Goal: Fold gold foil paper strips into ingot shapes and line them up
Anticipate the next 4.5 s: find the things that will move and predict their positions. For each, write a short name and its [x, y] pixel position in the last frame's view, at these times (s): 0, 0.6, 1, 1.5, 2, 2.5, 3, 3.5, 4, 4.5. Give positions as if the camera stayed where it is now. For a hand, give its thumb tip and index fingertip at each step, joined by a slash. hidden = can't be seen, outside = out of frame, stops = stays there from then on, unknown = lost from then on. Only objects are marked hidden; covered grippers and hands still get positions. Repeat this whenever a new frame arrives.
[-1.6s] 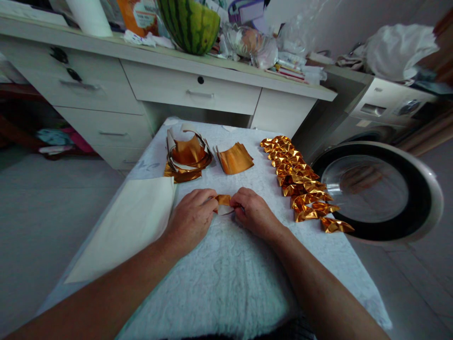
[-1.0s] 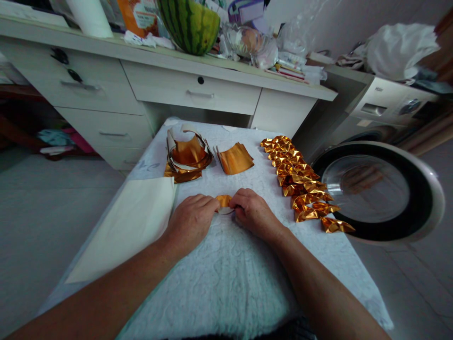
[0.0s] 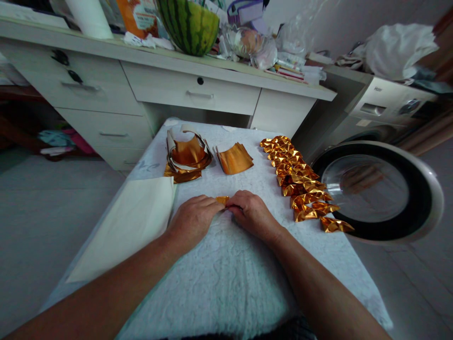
left hand: [218, 211]/[224, 212] [214, 207]/[213, 209] [214, 206]/[210, 210] [211, 207]/[209, 210] [211, 205]/[209, 211] [211, 204]/[207, 210] [211, 203]/[205, 207] [211, 205]/[211, 208] stops
right hand: [232, 208]/[224, 211] [232, 207]/[231, 208] [231, 204]/[234, 208] [232, 203]/[235, 207] [231, 202]/[236, 206] [231, 202]/[236, 206] [230, 201]/[235, 206] [230, 202]/[233, 204] [232, 201]/[231, 204] [231, 200]/[228, 202]

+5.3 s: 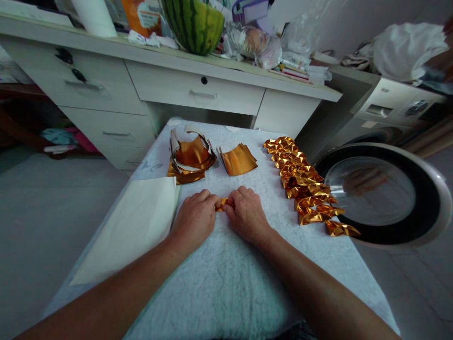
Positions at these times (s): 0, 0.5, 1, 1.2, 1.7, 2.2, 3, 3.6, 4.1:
left hand: [213, 207]/[218, 210] [218, 207]/[217, 209] [215, 207]/[218, 209] [215, 207]/[218, 209] [214, 207]/[218, 209] [222, 208]/[217, 209] [207, 206]/[213, 207] [218, 212]/[219, 207] [220, 208]/[219, 207]
right hand: [225, 205]/[230, 205] [224, 205]/[230, 205] [230, 205]/[235, 197] [233, 204]/[238, 196] [243, 203]/[242, 194] [230, 206]/[232, 191] [235, 206]/[230, 188] [235, 210]/[230, 204] [234, 207]/[231, 207]

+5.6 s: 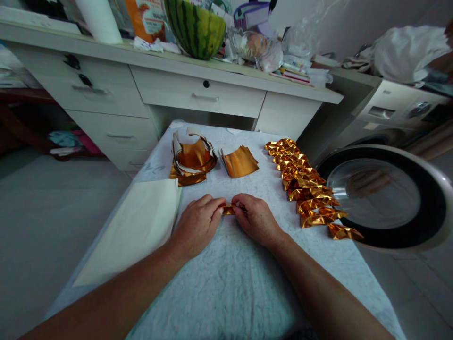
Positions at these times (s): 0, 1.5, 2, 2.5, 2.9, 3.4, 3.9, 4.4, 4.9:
left hand: [222, 207]/[227, 203] [215, 207]/[223, 201] [213, 208]/[222, 202] [212, 211]/[223, 204] [213, 209]/[222, 201] [215, 209]/[223, 203] [213, 206]/[222, 202] stops

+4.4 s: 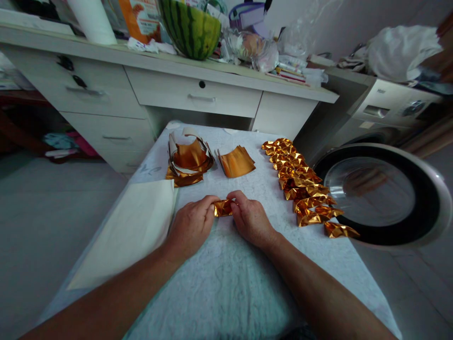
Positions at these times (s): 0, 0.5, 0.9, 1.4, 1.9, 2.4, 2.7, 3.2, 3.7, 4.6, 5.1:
gold foil paper ingot: [223, 208] [223, 206] [223, 209] [223, 209] [223, 210] [221, 211] [222, 208] [227, 206] [282, 195] [316, 191] hidden
right hand: [233, 205]/[227, 201] [236, 203]/[229, 203] [234, 205]/[228, 205] [234, 206]/[227, 206] [233, 206]/[227, 206] [230, 210]/[225, 209] [230, 208]/[226, 200] [241, 200]/[239, 202] [293, 186]/[288, 186] [331, 200]/[324, 198] [307, 179]/[301, 177]

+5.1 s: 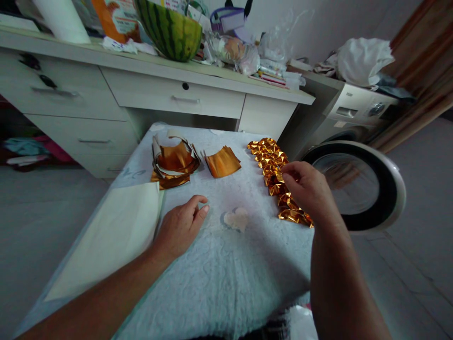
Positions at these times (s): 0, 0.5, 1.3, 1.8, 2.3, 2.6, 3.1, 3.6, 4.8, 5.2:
gold foil sheet with white back: [223, 161] [223, 161] [224, 162] [225, 161] [232, 153] [232, 150] [220, 179] [216, 200] [207, 210] [208, 207]
left hand: [207, 207]/[207, 204] [207, 208]/[208, 206] [207, 211]/[209, 208] [206, 212]/[208, 210] [206, 213]/[209, 210] [207, 213]/[209, 209] [208, 209]/[198, 186] [206, 216]/[207, 186] [207, 211]/[208, 212] [205, 208]/[203, 212]
right hand: [285, 175]/[280, 174] [226, 180]/[223, 176] [235, 170]/[240, 168] [240, 168]/[239, 171] [247, 163]/[243, 166] [250, 157]/[248, 157] [244, 177]/[243, 174] [241, 201]/[232, 195] [220, 208]/[223, 205] [221, 202]/[229, 207]

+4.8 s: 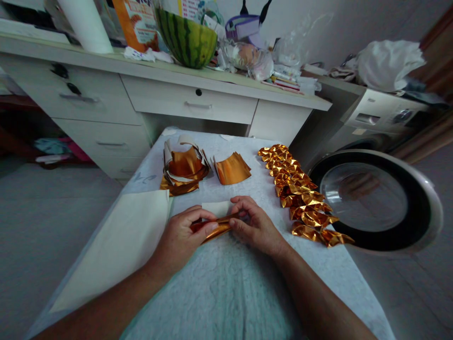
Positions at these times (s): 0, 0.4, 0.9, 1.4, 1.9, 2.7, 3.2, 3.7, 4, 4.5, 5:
left hand: [216, 223]/[216, 224] [214, 219]/[212, 223] [212, 221]/[210, 225] [212, 218]/[207, 223] [212, 220]/[206, 224] [212, 219]/[207, 223] [213, 219]/[207, 219] [212, 217]/[213, 224] [211, 216]/[213, 217] [214, 223]/[223, 217] [226, 246]/[235, 227]
right hand: [230, 220]/[232, 217] [231, 215]/[239, 220] [229, 217]/[236, 212] [232, 211]/[239, 215] [232, 210]/[233, 204] [231, 210]/[234, 218] [232, 210]/[235, 219] [231, 209]/[234, 220] [230, 210]/[229, 216] [231, 211]/[230, 216] [234, 211]/[233, 215]

